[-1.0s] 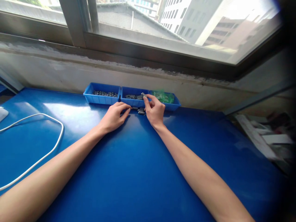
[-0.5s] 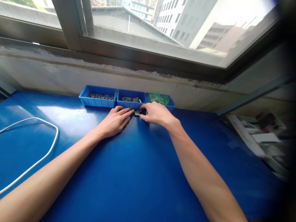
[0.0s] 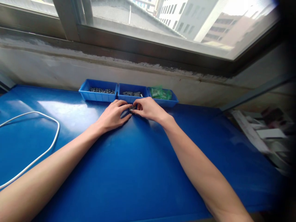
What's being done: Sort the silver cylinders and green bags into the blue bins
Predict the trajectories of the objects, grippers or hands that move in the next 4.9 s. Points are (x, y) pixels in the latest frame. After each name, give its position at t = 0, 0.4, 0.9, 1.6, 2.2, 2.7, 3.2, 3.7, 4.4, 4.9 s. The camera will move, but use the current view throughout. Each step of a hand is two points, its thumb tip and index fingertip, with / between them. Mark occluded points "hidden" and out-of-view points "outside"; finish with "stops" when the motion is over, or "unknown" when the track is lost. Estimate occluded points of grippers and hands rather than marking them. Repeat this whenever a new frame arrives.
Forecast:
silver cylinder: (133, 109) (128, 109) (130, 106) (133, 98) (141, 95) hidden hidden hidden hidden hidden
silver cylinder: hidden hidden hidden hidden hidden (128, 106) (124, 107) (125, 108) (131, 97) (136, 94)
left hand: (131, 114)/(132, 106) (128, 111)/(129, 109) (128, 107)/(127, 105) (128, 111)/(129, 109) (130, 112)/(131, 111) (130, 106)/(128, 103) (127, 102)/(125, 102) (129, 105)/(127, 104) (124, 105)/(128, 104) (126, 109)/(129, 108)
right hand: (132, 111)/(133, 108) (130, 110)/(129, 110) (131, 100)/(129, 104) (135, 97)/(135, 96) (142, 96)/(139, 90) (131, 105)/(129, 101) (124, 109)/(124, 109) (125, 110)/(124, 107) (132, 100)/(131, 97) (137, 96)/(136, 95)

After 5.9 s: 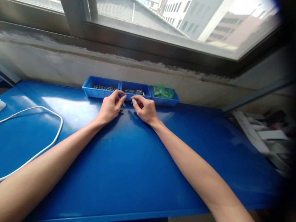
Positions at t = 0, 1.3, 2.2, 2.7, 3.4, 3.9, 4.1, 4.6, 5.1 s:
silver cylinder: (124, 104) (136, 93) (140, 92) hidden hidden hidden hidden hidden hidden
silver cylinder: hidden hidden hidden hidden (128, 103) (128, 104) (128, 104) (138, 92) hidden
left hand: (127, 97)/(126, 97) (130, 99)/(130, 103) (131, 108)/(134, 107) (126, 100)/(131, 95) (133, 105)/(130, 101) (131, 99)/(127, 102) (132, 100)/(127, 103) (126, 92)/(126, 101) (127, 96)/(121, 102)
right hand: (133, 100)/(130, 99) (135, 97)/(135, 93) (141, 94)/(138, 95) (139, 95)/(136, 95) (135, 101)/(132, 99) (127, 109)/(126, 102) (127, 107)/(126, 105) (138, 94)/(138, 94) (139, 94)/(140, 97)

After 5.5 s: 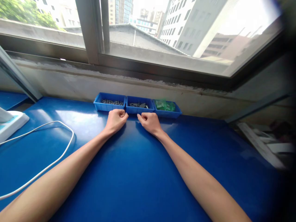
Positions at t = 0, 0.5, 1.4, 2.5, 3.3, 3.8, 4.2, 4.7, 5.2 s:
blue plastic bin: (140, 105) (140, 105) (140, 105) (141, 107) (143, 111) stops
left hand: (126, 115)/(119, 119) (127, 121)/(123, 122) (128, 118)/(123, 122) (133, 117)/(136, 115) (141, 122)/(144, 117) (147, 122)/(154, 121) (147, 123)/(153, 122) (147, 123)/(152, 122) (150, 127)/(152, 125)
right hand: (138, 115)/(146, 123) (136, 119)/(140, 126) (140, 114)/(142, 107) (141, 117)/(142, 117) (150, 105)/(145, 102) (151, 108)/(146, 104) (152, 113)/(148, 106) (154, 117)/(149, 109) (153, 116)/(149, 109)

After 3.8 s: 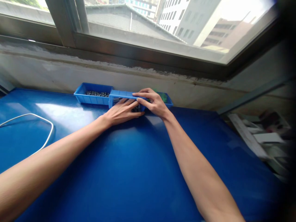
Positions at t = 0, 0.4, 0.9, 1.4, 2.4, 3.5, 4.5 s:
blue plastic bin: (93, 94) (93, 94) (93, 94) (93, 94) (93, 94) (93, 94) (86, 94)
blue plastic bin: (127, 101) (127, 100) (127, 101) (128, 100) (129, 94) (124, 94) (124, 94)
left hand: (135, 114)/(143, 113) (135, 115)/(142, 114) (135, 115)/(141, 114) (138, 119)/(140, 117) (126, 116)/(127, 116) (115, 112)/(114, 109) (92, 94)/(102, 106)
right hand: (137, 99)/(133, 94) (138, 104)/(135, 97) (139, 108)/(136, 99) (139, 107)/(136, 99) (139, 89)/(139, 86) (134, 113)/(140, 112) (101, 97)/(98, 99)

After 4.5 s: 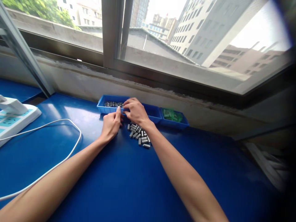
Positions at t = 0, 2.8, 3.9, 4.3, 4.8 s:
blue plastic bin: (113, 106) (136, 109) (118, 101) (119, 107) (119, 107)
left hand: (121, 108)/(125, 119) (138, 126)/(131, 104) unknown
right hand: (125, 110)/(122, 111) (149, 118)/(147, 124) (129, 109)/(128, 108) (132, 115)/(130, 109) (178, 121)/(183, 121)

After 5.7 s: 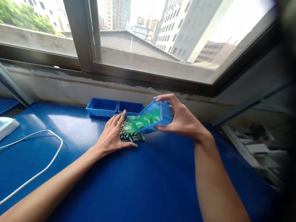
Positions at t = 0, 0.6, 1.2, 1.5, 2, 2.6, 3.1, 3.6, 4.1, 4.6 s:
blue plastic bin: (155, 117) (159, 118) (159, 120) (166, 115) (157, 114) stops
left hand: (135, 145)/(126, 110) (135, 144)/(133, 122) (136, 138)/(139, 121) (142, 135)/(146, 125) (138, 132)/(142, 126) (119, 125)/(115, 130) (118, 129)/(110, 135) stops
right hand: (154, 128)/(156, 102) (157, 129)/(154, 105) (158, 131)/(151, 112) (165, 120)/(172, 104) (164, 120)/(165, 107) (137, 130)/(138, 134) (138, 130)/(141, 137) (134, 133)/(140, 142) (137, 135)/(142, 142) (144, 145)/(139, 138)

